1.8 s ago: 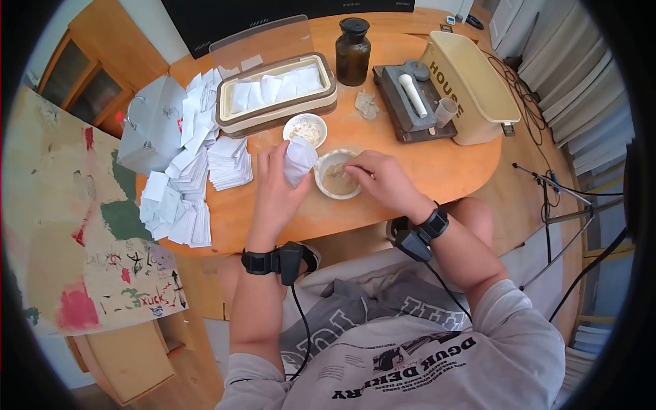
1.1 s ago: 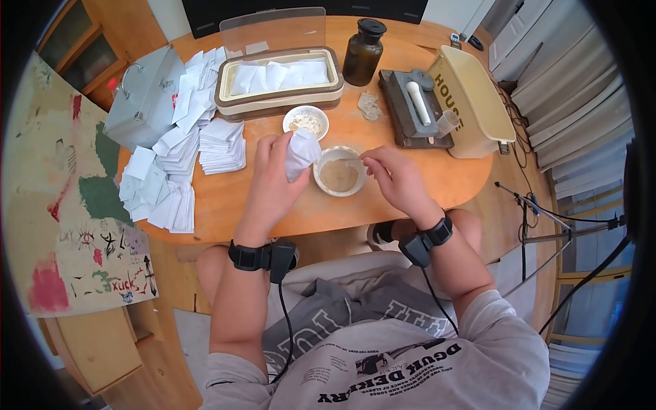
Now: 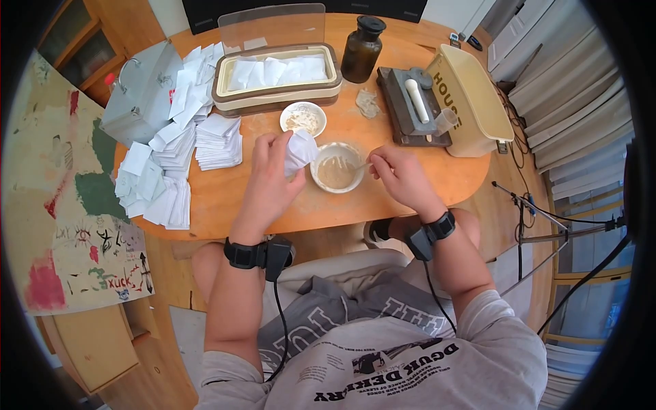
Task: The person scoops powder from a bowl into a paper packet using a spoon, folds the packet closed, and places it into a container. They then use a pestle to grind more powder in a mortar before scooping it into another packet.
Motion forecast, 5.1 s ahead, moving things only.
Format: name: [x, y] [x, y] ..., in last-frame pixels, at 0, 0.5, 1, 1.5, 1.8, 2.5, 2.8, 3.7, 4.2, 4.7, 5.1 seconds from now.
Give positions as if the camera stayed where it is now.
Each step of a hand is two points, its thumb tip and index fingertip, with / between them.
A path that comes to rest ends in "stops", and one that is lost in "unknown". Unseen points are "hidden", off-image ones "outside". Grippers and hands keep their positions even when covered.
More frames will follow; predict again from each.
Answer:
white paper packet: [299, 152] [312, 160] [310, 159] [308, 159] [309, 158] [320, 163] [309, 158] [315, 162] [296, 146] [290, 142] [308, 151]
small metal spoon: [359, 167] [355, 166] [357, 150] [356, 164] [357, 173] [353, 154] [359, 167] [370, 154] [359, 152] [357, 155] [358, 170]
left hand: [299, 170]/[290, 134] [309, 178]/[304, 140] unknown
right hand: [372, 160]/[369, 162] [371, 155]/[363, 161] [376, 156]/[370, 153] [372, 165]/[368, 164] [371, 164]/[365, 167] [378, 157]/[372, 155] [375, 165]/[370, 164] [393, 145]/[384, 150] [382, 156]/[377, 152] [375, 158]/[370, 158] [375, 159]/[365, 165]

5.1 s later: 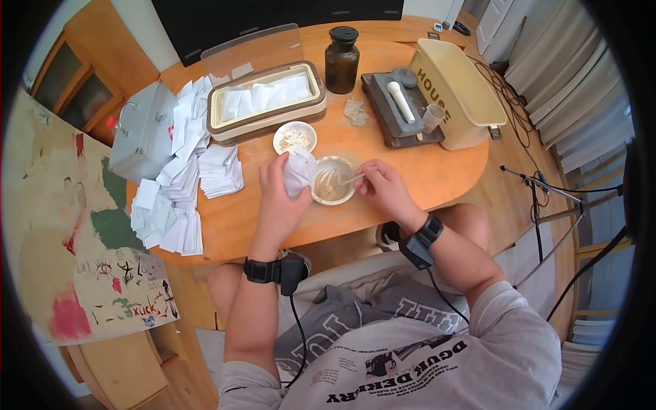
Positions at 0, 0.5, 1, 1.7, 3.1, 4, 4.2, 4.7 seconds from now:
white paper packet: [298, 170] [312, 175] [279, 162] [295, 168] [285, 164] [308, 173] [313, 175] [274, 163]
small metal spoon: [351, 180] [345, 160] [353, 180] [352, 183] [338, 184] [356, 157] [335, 160] [342, 186]
left hand: [305, 188]/[286, 155] [312, 191]/[297, 156] [294, 176]/[278, 152] [304, 184]/[283, 153] [298, 181]/[277, 152] [308, 192]/[293, 156] [312, 193]/[297, 157] [293, 178]/[268, 153]
right hand: [365, 167]/[357, 174] [369, 164]/[362, 160] [367, 174]/[366, 171] [364, 169]/[357, 177] [354, 181]/[349, 179] [382, 149]/[370, 152] [365, 164]/[355, 160] [360, 181]/[355, 180]

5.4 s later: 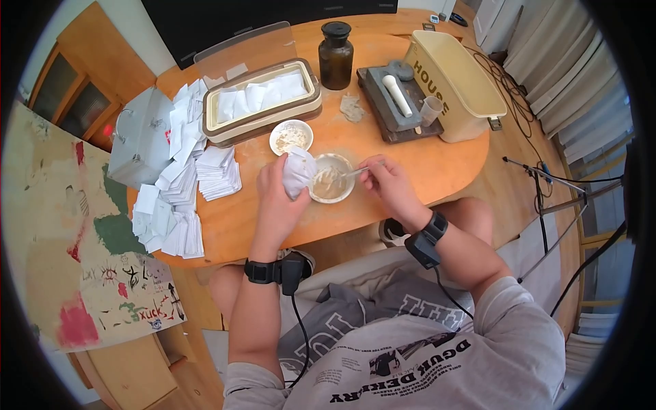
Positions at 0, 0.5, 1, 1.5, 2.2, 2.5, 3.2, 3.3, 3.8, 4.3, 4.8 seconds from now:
small metal spoon: [353, 172] [336, 158] [343, 158] [344, 174] [355, 163] [336, 158] [342, 184] [347, 183] [345, 153] [351, 179] [345, 187]
right hand: [370, 162]/[361, 167] [365, 163]/[355, 158] [365, 152]/[353, 153] [362, 170]/[357, 169] [380, 151]/[370, 155] [365, 161]/[355, 159] [359, 177]/[350, 179] [360, 175]/[351, 180] [376, 148]/[365, 147] [366, 176]/[362, 172] [360, 179]/[356, 182]

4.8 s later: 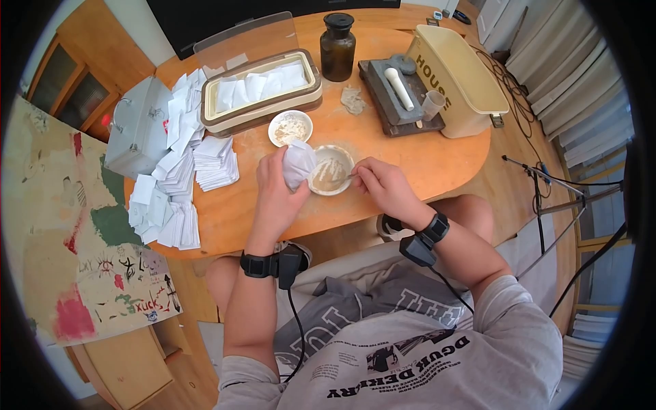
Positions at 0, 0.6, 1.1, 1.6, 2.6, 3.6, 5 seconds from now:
white paper packet: [298, 164] [309, 167] [296, 163] [302, 165] [294, 161] [290, 161] [280, 159]
small metal spoon: [344, 179] [336, 151] [341, 180] [352, 147] [346, 168] [341, 178] [345, 173]
left hand: [303, 181]/[284, 147] [307, 185]/[295, 150] [302, 180]/[282, 148] [304, 183]/[289, 149] [302, 179]/[280, 147] [299, 178]/[275, 147] [294, 170]/[263, 141]
right hand: [360, 171]/[355, 174] [367, 151]/[360, 149] [358, 173]/[351, 175] [382, 141]/[370, 144] [370, 154]/[360, 160] [359, 168]/[349, 174] [358, 167]/[355, 165]

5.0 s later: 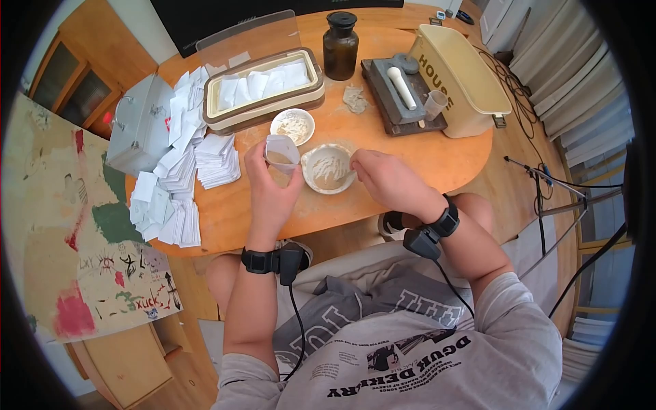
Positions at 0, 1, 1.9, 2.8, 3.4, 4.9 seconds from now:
white paper packet: [282, 157] [285, 158] [310, 163] [287, 157] stops
small metal spoon: [346, 172] [344, 173] [333, 151] [339, 166] [340, 179] [337, 181]
left hand: [296, 168]/[265, 140] [298, 171]/[268, 140] [311, 180]/[294, 145] [298, 172]/[274, 143] stops
right hand: [360, 166]/[357, 164] [364, 171]/[359, 168] [363, 153]/[355, 149] [359, 175]/[354, 170] [360, 174]/[355, 175] [356, 180]/[347, 175]

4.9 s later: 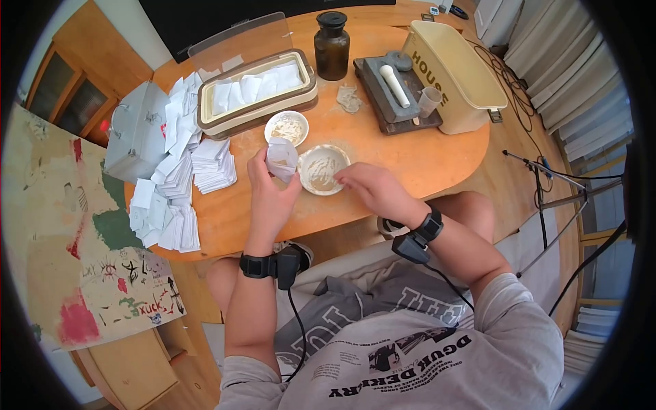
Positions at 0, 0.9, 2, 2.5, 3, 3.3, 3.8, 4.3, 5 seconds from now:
small metal spoon: [331, 182] [334, 182] [333, 170] [336, 179] [339, 179] [347, 144] [343, 173] [342, 174] [331, 150]
right hand: [350, 180]/[341, 176] [356, 176]/[348, 179] [356, 171]/[349, 166] [358, 179]/[352, 176] [362, 165]/[351, 173] [377, 139]/[363, 143] [363, 172]/[356, 169] [364, 160]/[354, 166] [357, 148]/[345, 148]

